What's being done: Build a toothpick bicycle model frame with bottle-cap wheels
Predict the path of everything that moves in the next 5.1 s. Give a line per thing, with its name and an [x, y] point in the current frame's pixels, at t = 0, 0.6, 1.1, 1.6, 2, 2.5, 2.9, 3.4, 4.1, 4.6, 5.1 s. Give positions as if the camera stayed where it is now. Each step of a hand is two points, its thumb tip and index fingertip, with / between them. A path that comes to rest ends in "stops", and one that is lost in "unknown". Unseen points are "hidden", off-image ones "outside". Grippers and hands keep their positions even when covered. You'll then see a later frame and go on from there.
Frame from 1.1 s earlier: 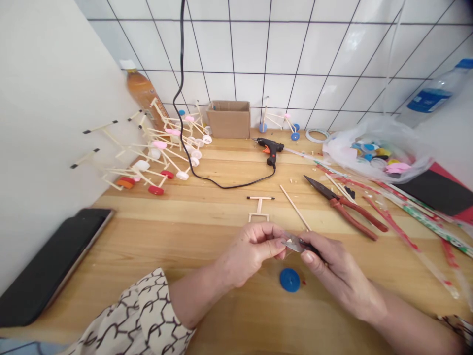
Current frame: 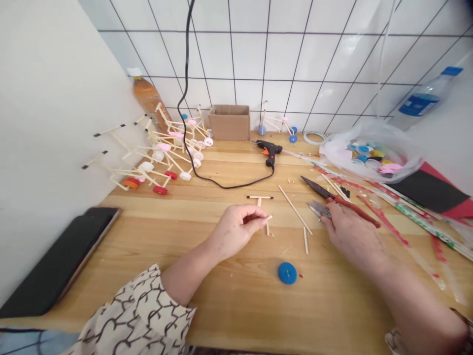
grey metal thread snips: [324, 212] [331, 222] stops
short wooden axle stick: [268, 218] [264, 233] [258, 227] [253, 229] stops
left hand: [268, 221]/[270, 223] [255, 232]/[261, 235] [247, 229]/[256, 225] [242, 223]/[252, 230] [243, 224]/[253, 230] [245, 227]/[252, 231] [246, 228]/[251, 232] [247, 227]/[250, 235] stops
right hand: [326, 215]/[326, 210] [268, 238]/[264, 238] [267, 226]/[265, 233] [263, 230]/[260, 236] [262, 230]/[261, 235] [263, 231]/[261, 237] stops

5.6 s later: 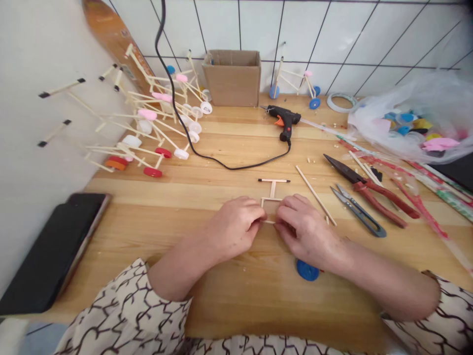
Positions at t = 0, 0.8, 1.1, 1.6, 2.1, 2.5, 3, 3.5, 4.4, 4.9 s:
short wooden axle stick: [269, 222] [275, 224] [275, 223] [275, 223] [272, 223] [272, 223] [273, 224] [277, 225] stops
left hand: [259, 219]/[263, 227] [265, 220]/[263, 228] [265, 220]/[263, 227] [263, 219]/[264, 226] [251, 220]/[253, 225] [254, 221]/[255, 225] [256, 222]/[259, 227] stops

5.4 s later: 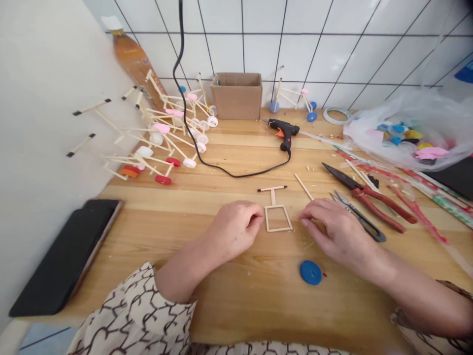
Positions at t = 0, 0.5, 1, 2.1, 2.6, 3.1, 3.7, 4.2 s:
left hand: [258, 218]/[261, 225] [260, 216]/[264, 220] [263, 224]/[272, 227] [265, 224]/[273, 229] [264, 224]/[272, 230] [267, 230]/[271, 232] stops
right hand: [305, 219]/[302, 226] [299, 229]/[294, 233] [280, 229]/[278, 234] [280, 227]/[279, 235] [280, 227]/[278, 234] [303, 225]/[301, 226] [296, 227]/[294, 232] [296, 226]/[294, 233]

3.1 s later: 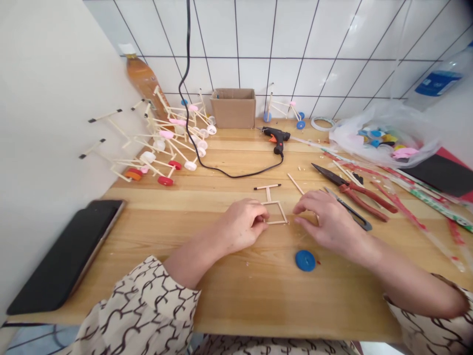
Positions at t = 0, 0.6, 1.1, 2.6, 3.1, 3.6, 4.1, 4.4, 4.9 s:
left hand: [264, 223]/[267, 225] [264, 222]/[267, 227] [262, 222]/[268, 228] [252, 212]/[257, 214] [256, 213]/[261, 215] [256, 210]/[258, 214] stops
right hand: [296, 216]/[294, 217] [290, 219]/[288, 224] [289, 219]/[288, 225] [302, 202]/[297, 206] [295, 208]/[288, 212] [307, 197]/[301, 200] [302, 200]/[298, 205] stops

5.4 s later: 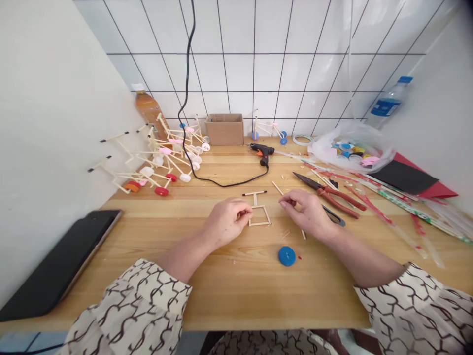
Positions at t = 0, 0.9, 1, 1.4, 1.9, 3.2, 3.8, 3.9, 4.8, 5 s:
right hand: [284, 202]/[281, 207] [262, 224]/[259, 227] [261, 225]/[258, 227] [272, 213]/[264, 215] [282, 200]/[275, 203] [275, 218]/[272, 224] [272, 215]/[267, 219] [272, 216]/[266, 219] [268, 220]/[262, 225] [264, 220]/[258, 224]

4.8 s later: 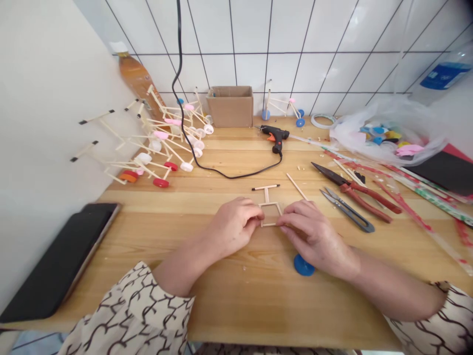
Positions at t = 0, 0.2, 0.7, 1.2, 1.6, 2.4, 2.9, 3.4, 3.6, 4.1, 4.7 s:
short wooden axle stick: [270, 225] [270, 226] [267, 225] [267, 230] [320, 204] [328, 208] [312, 222] [303, 230] [306, 234] [306, 237] [297, 235]
blue bottle-cap wheel: [304, 265] [304, 265] [304, 265] [304, 265] [304, 265] [305, 228] [291, 226] [290, 229] [291, 232] [294, 234] [297, 234]
left hand: [257, 219]/[264, 225] [256, 217]/[265, 222] [256, 219]/[265, 224] [257, 219]/[265, 225] [293, 243]/[288, 237] [318, 241]/[314, 219] [301, 241]/[297, 218] [303, 246]/[298, 222] [306, 247]/[301, 223] [307, 248]/[305, 225] [309, 251]/[307, 231]
right hand: [285, 225]/[277, 229] [280, 224]/[272, 227] [275, 223]/[271, 230] [272, 227]/[269, 231] [323, 204]/[321, 208] [327, 209]/[322, 216] [315, 225]/[304, 226] [312, 232]/[301, 231] [316, 235]/[301, 235] [308, 235]/[299, 245] [305, 237]/[296, 245]

